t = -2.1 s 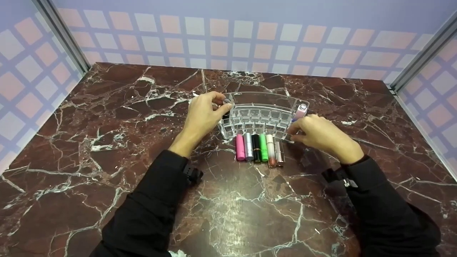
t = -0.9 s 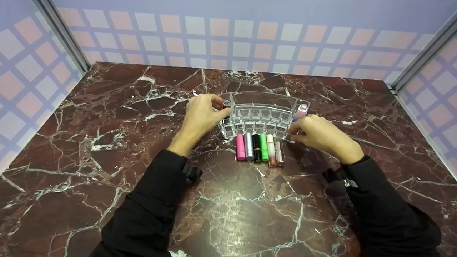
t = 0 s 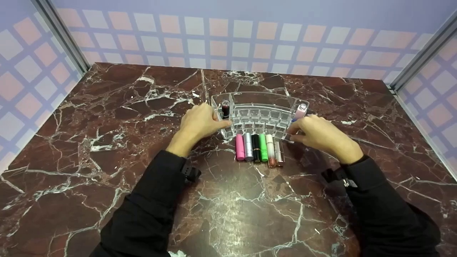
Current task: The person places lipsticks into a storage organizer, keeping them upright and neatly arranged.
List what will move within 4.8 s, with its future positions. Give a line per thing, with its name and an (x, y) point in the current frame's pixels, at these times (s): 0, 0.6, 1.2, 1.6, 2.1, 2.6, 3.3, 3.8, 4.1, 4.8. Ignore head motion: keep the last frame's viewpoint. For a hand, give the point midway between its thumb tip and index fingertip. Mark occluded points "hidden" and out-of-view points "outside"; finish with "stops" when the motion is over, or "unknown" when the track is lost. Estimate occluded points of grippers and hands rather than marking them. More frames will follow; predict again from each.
right hand: (287, 134) (287, 134) (287, 135) (286, 135) (284, 134) (279, 141) (278, 145) stops

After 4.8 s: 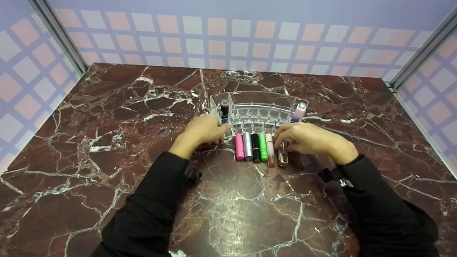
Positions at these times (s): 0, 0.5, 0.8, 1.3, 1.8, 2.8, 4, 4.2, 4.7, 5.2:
gold lipstick with clear cap: (283, 154) (283, 154) (283, 154) (283, 155) (284, 155) (283, 150) (267, 132) (267, 131) (265, 131) (266, 125)
left hand: (222, 129) (222, 130) (223, 129) (222, 130) (222, 130) (223, 129) (247, 133) (255, 130) (257, 132) (255, 127)
right hand: (279, 146) (279, 147) (279, 147) (280, 147) (280, 148) (280, 143) (273, 132) (272, 131) (271, 132) (273, 125)

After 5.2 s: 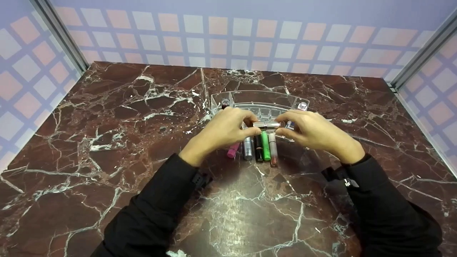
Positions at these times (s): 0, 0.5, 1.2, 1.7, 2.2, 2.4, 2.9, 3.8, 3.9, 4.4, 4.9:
gold lipstick with clear cap: (267, 125) (268, 125) (267, 121) (267, 122) (267, 123) (268, 124) (268, 124) (271, 118) (270, 116) (278, 111) (285, 107)
left hand: (256, 127) (255, 128) (257, 135) (255, 136) (260, 137) (261, 138) (261, 140) (265, 134) (264, 132) (248, 124) (232, 121)
right hand: (274, 125) (275, 123) (266, 107) (263, 108) (263, 107) (263, 108) (263, 109) (267, 103) (267, 102) (277, 93) (284, 91)

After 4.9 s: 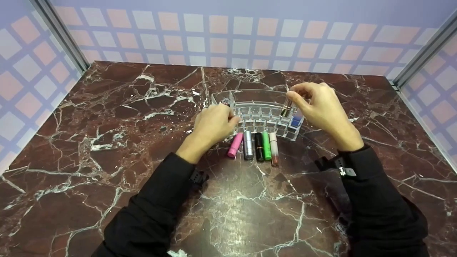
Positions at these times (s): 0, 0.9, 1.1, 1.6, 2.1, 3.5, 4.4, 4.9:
left hand: (232, 121) (222, 122) stops
right hand: (285, 90) (285, 99) (284, 101) (285, 100) (285, 101) (302, 96) (302, 124) (296, 129)

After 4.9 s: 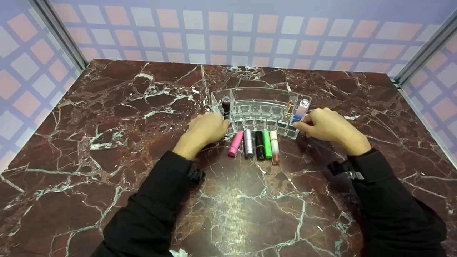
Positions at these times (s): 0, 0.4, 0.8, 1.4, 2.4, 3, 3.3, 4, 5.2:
hot pink lipstick tube: (235, 144) (235, 144) (235, 144) (235, 144) (235, 144) (235, 144) (232, 148) (227, 154) (237, 149)
left hand: (222, 123) (222, 123) (222, 122) (222, 123) (227, 128) (232, 137) (230, 145) (225, 144) (230, 135)

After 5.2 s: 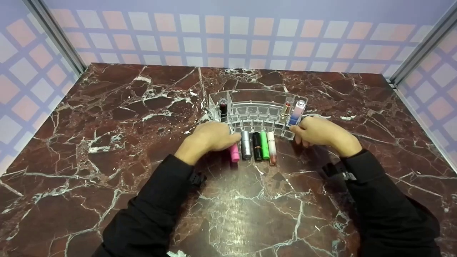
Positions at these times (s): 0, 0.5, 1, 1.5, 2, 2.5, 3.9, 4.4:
hot pink lipstick tube: (234, 150) (237, 142) (240, 133) (246, 124) (255, 120) (264, 123) stops
left hand: (228, 136) (230, 128) (232, 122) (244, 118) (252, 115) (259, 115) (260, 113) (260, 112)
right hand: (292, 133) (292, 133) (292, 133) (292, 124) (271, 124) (268, 133) (268, 137) (264, 138)

